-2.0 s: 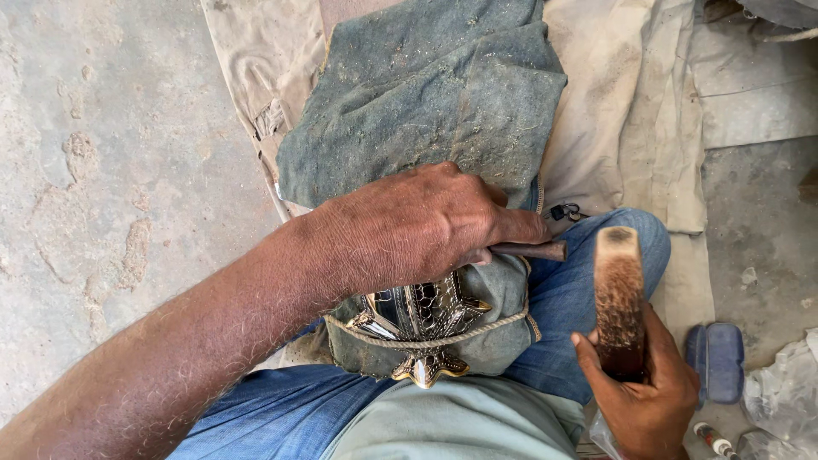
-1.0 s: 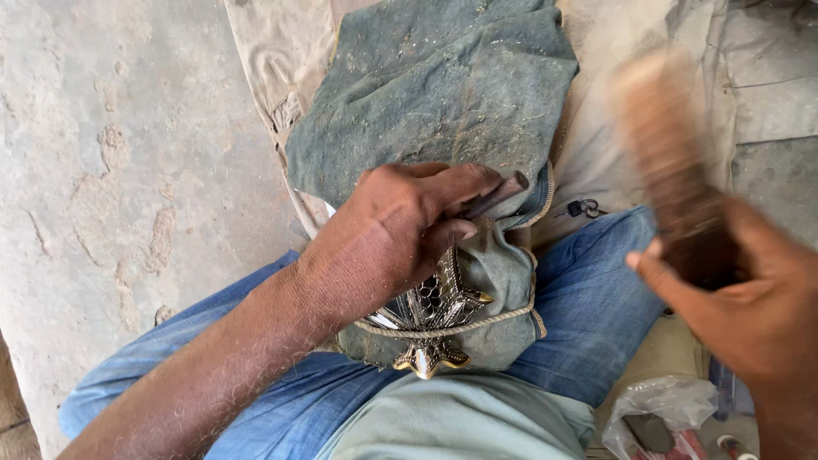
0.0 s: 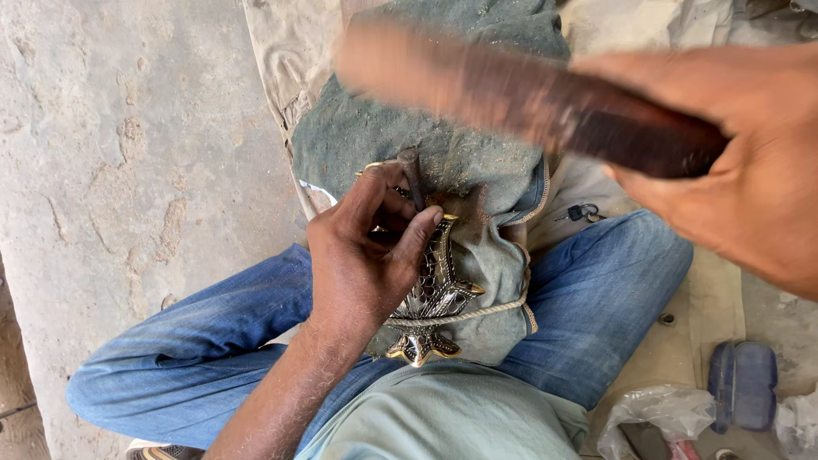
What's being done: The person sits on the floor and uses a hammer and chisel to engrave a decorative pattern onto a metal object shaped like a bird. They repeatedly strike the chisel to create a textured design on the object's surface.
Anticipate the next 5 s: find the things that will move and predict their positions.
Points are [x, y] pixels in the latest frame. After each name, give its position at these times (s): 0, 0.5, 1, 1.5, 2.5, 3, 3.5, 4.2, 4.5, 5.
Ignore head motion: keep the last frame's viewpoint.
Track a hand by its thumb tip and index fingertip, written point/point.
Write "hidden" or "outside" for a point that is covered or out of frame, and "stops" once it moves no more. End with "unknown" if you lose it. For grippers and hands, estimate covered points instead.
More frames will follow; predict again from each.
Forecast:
wooden mallet stick: [530, 102] [482, 70] [780, 171] [744, 133] [593, 63] [477, 36] [427, 111] [439, 40] [449, 151] [329, 68]
small metal chisel: [414, 183] [402, 197] [470, 186] [480, 181] [408, 166] [394, 185] [392, 194] [393, 197] [391, 197] [386, 194]
left hand: [435, 214]/[411, 177] [429, 212]/[398, 219] [473, 217]/[476, 172] [479, 214]/[488, 161] [427, 201]/[407, 165] [419, 205]/[394, 180] [418, 211]/[392, 209] [424, 211]/[395, 218] [422, 210]/[394, 209] [418, 209]/[392, 204]
right hand: [607, 150]/[567, 80] [601, 160]/[559, 77] [679, 211]/[725, 126] [674, 255]/[713, 167] [621, 165]/[620, 53] [570, 148]/[526, 66] [565, 174]/[506, 56] [538, 142]/[512, 29] [576, 174]/[541, 117] [510, 141]/[497, 77]

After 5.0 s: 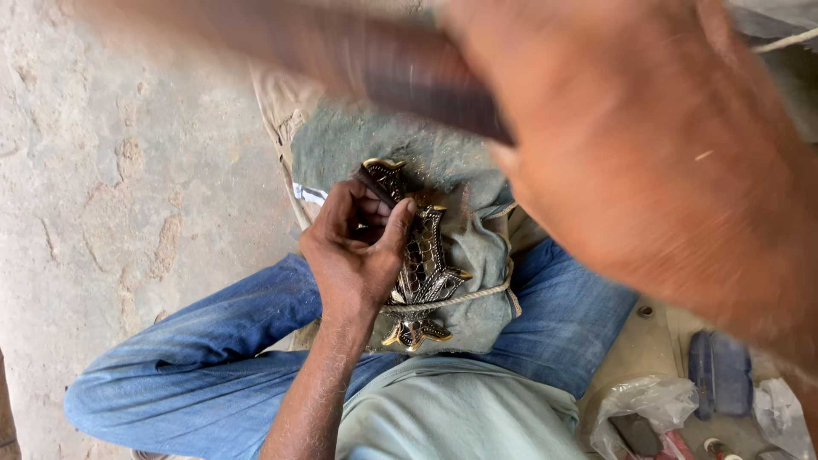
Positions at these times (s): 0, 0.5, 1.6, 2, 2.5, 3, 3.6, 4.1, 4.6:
wooden mallet stick: [332, 54] [635, 145] [632, 298] [597, 308] [573, 312] [666, 281] [584, 160] [543, 134] [693, 158]
small metal chisel: [378, 190] [423, 161] [493, 230] [502, 245] [500, 249] [481, 215] [454, 180] [415, 178] [474, 205]
left hand: [408, 203]/[384, 199] [434, 204]/[422, 173] [474, 249]/[522, 215] [491, 230]/[531, 241] [500, 220]/[531, 242] [464, 204]/[507, 201] [437, 208]/[455, 167] [424, 214]/[407, 167] [462, 214]/[487, 185]
right hand: [485, 115]/[471, 60] [572, 252]/[590, 215] [547, 342]/[563, 322] [544, 348]/[569, 335] [538, 346]/[564, 334] [592, 297]/[616, 271] [604, 232]/[587, 155] [598, 159]/[566, 108] [644, 230]/[661, 173]

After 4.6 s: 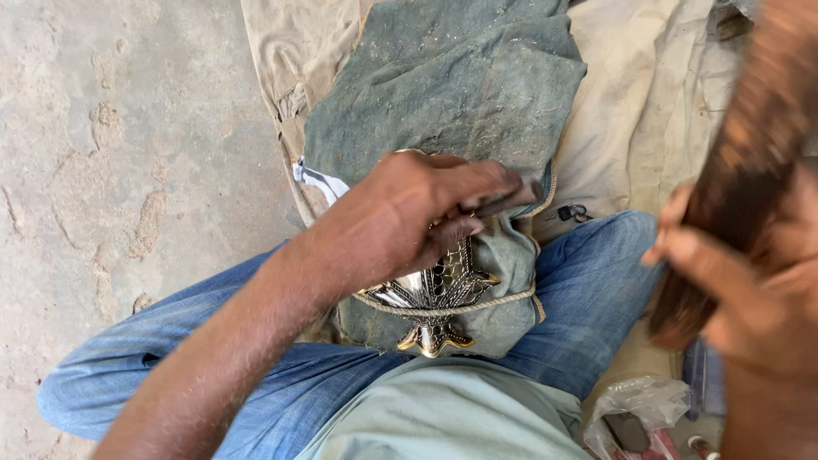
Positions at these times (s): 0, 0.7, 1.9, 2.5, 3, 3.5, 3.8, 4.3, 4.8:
wooden mallet stick: [741, 166] [671, 321] [660, 238] [592, 140] [578, 66] [785, 172] [616, 93] [586, 63] [544, 105]
small metal chisel: [501, 203] [516, 243] [500, 215] [451, 186] [407, 200] [436, 161] [438, 156] [439, 163] [421, 166]
left hand: [487, 211]/[517, 182] [511, 220]/[559, 231] [472, 208]/[520, 192] [449, 226]/[452, 167] [432, 217]/[402, 184] [443, 202]/[433, 147] [444, 198]/[433, 140] [442, 200]/[434, 141] [436, 197]/[416, 176]
right hand: [680, 238]/[703, 179] [571, 339]/[593, 327] [581, 312]/[604, 266] [642, 205]/[627, 127] [650, 194]/[612, 95] [694, 187]/[776, 57] [660, 193]/[650, 88] [633, 159]/[642, 29] [635, 151]/[583, 66]

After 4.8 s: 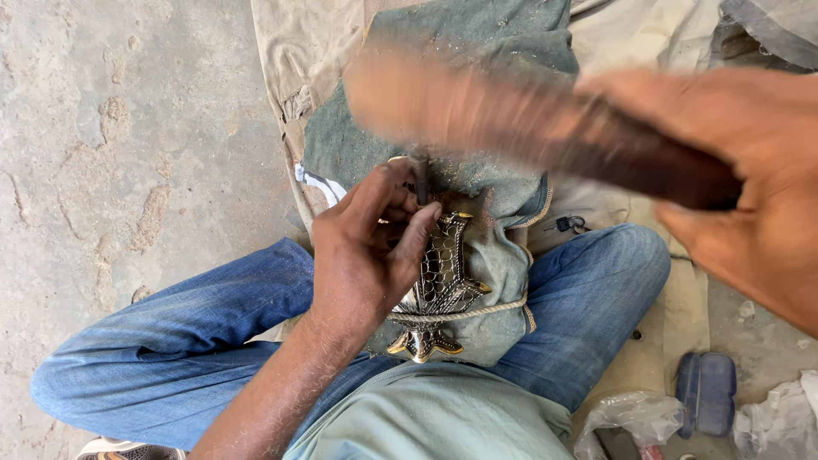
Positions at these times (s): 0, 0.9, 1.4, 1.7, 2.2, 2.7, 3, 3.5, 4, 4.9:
wooden mallet stick: [543, 128] [459, 125] [575, 145] [588, 132] [645, 178] [625, 228] [622, 231] [596, 203] [604, 163] [615, 80]
small metal chisel: [421, 181] [397, 200] [429, 179] [437, 171] [489, 175] [519, 189] [516, 198] [492, 179] [470, 177] [437, 167]
left hand: [434, 212]/[415, 190] [426, 207]/[394, 205] [440, 209]/[421, 166] [445, 213]/[434, 164] [471, 208]/[489, 158] [495, 218]/[530, 172] [492, 224]/[532, 183] [477, 204]/[502, 158] [459, 214]/[467, 161] [448, 207]/[428, 170]
right hand: [631, 177]/[582, 93] [613, 194]/[595, 72] [641, 171]/[595, 75] [657, 199]/[649, 120] [617, 269]/[636, 223] [600, 299]/[622, 256] [595, 302]/[613, 262] [620, 275]/[624, 214] [646, 239]/[642, 168] [655, 170]/[644, 83]

